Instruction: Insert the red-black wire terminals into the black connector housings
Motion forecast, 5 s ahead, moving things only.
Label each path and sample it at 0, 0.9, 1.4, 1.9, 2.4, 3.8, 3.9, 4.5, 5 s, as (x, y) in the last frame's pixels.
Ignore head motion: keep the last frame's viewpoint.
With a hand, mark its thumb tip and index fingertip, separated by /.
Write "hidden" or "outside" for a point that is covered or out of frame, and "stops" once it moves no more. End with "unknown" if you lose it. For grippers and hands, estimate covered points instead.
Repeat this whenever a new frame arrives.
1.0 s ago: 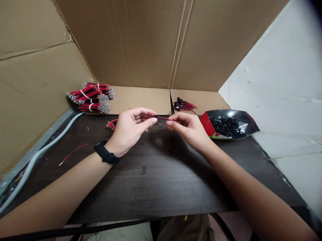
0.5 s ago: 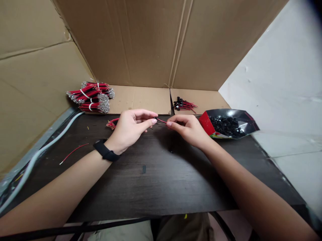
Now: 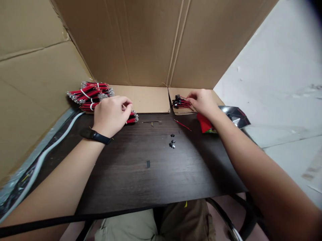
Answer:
red-black wire pair: (183, 125) (179, 123) (169, 128) (169, 124) (169, 123) (168, 125) (168, 129) stops
left hand: (132, 106)/(133, 106) (151, 120)/(150, 126) (166, 122)/(164, 122) (171, 127)/(168, 123) (171, 128)/(170, 125) (168, 126)/(169, 127) (165, 122)/(165, 122) stops
right hand: (188, 100)/(185, 101) (181, 122)/(181, 124) (169, 118)/(168, 119) (173, 116)/(173, 117) (172, 117)/(172, 117) (168, 120)/(167, 122) (167, 120)/(166, 122) (166, 123)/(167, 123) (166, 123)/(166, 124)

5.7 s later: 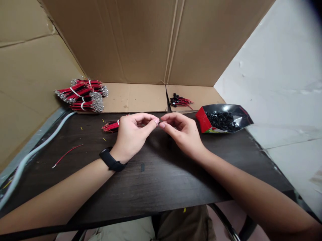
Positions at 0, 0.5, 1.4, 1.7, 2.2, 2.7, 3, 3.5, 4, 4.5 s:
red-black wire pair: (163, 125) (180, 124) (171, 118) (168, 120) (167, 122) (167, 121) (167, 120) (167, 120) (167, 121) (171, 123)
black connector housing: hidden hidden (155, 117) (156, 119) (157, 120) (158, 119) (159, 120) (159, 120) (160, 120) (161, 122)
left hand: (160, 120)/(160, 122) (156, 124)/(162, 121) (157, 118)/(159, 115) (157, 115)/(160, 119) (158, 116)/(160, 119) (158, 119)/(158, 116) (159, 119)/(159, 117) (162, 121)/(160, 117) (163, 121)/(162, 118) (164, 123)/(162, 119)
right hand: (160, 124)/(161, 123) (175, 108)/(175, 112) (168, 117)/(168, 120) (165, 120)/(166, 123) stops

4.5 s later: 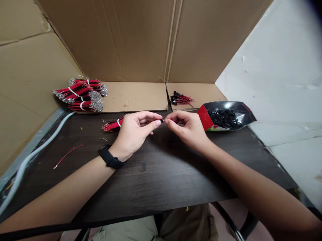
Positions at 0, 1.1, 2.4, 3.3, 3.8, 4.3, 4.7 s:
red-black wire pair: (172, 122) (168, 122) (183, 97) hidden hidden hidden hidden
black connector housing: (162, 121) (163, 122) (175, 96) hidden hidden hidden hidden
tied bundle of red and black wires: (114, 125) (114, 125) (114, 125) (122, 124) (144, 125) stops
left hand: (165, 122)/(162, 118) (163, 124)/(163, 120) (120, 96)/(122, 95) (130, 128)/(130, 123) (148, 128)/(151, 119) stops
right hand: (166, 121)/(165, 124) (164, 121)/(166, 127) (186, 92)/(182, 93) (177, 121)/(177, 124) (160, 126)/(158, 128) (158, 122)/(169, 117) (167, 113)/(176, 112)

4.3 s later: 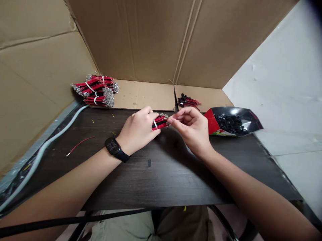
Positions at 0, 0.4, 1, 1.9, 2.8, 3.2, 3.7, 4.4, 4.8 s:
tied bundle of red and black wires: (155, 123) (155, 123) (152, 118) (159, 125) (164, 126) (166, 129) (166, 127) (164, 122) (165, 122)
left hand: (157, 126)/(159, 120) (156, 126)/(158, 120) (155, 121)/(155, 114) (169, 132)/(160, 134) unknown
right hand: (168, 120)/(178, 117) (177, 113)/(185, 112) (179, 113)/(182, 112) (169, 126)/(165, 123) (175, 124)/(170, 126) (178, 125)/(172, 128) (178, 122)/(176, 124) (175, 117)/(173, 115) (175, 118)/(175, 116)

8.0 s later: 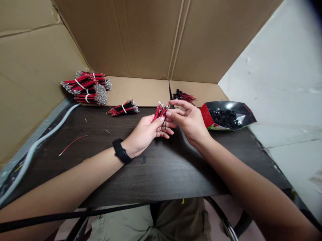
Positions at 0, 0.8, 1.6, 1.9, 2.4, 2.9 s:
bunch of loose red wires: (159, 113) (157, 113) (128, 97) (134, 99) (141, 103) (142, 102)
few loose black wires: hidden (166, 110) (179, 110) (178, 112) (174, 116) (175, 117)
left hand: (167, 118)/(172, 119) (165, 116)/(170, 115) (136, 98)/(140, 100) (142, 104)/(143, 105) (148, 108)/(150, 110) (148, 108)/(151, 111)
right hand: (166, 112)/(170, 103) (169, 110)/(175, 104) (179, 102)/(180, 103) (185, 108)/(184, 112) (181, 120)/(181, 121) (183, 117)/(182, 119)

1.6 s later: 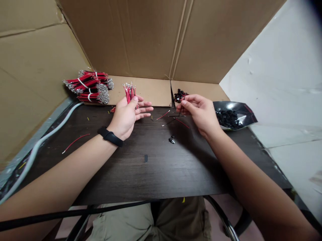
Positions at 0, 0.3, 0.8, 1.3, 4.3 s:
bunch of loose red wires: (130, 96) (136, 98) (143, 102) (144, 101) (118, 133)
few loose black wires: (181, 109) (179, 112) (176, 116) (176, 117) (170, 114)
left hand: (138, 97)/(142, 99) (144, 103)/(145, 105) (150, 107)/(152, 109) (150, 107)/(153, 110) (114, 108)/(116, 85)
right hand: (181, 101)/(182, 102) (187, 108)/(185, 111) (182, 120)/(182, 121) (184, 117)/(183, 119) (178, 123)/(177, 121)

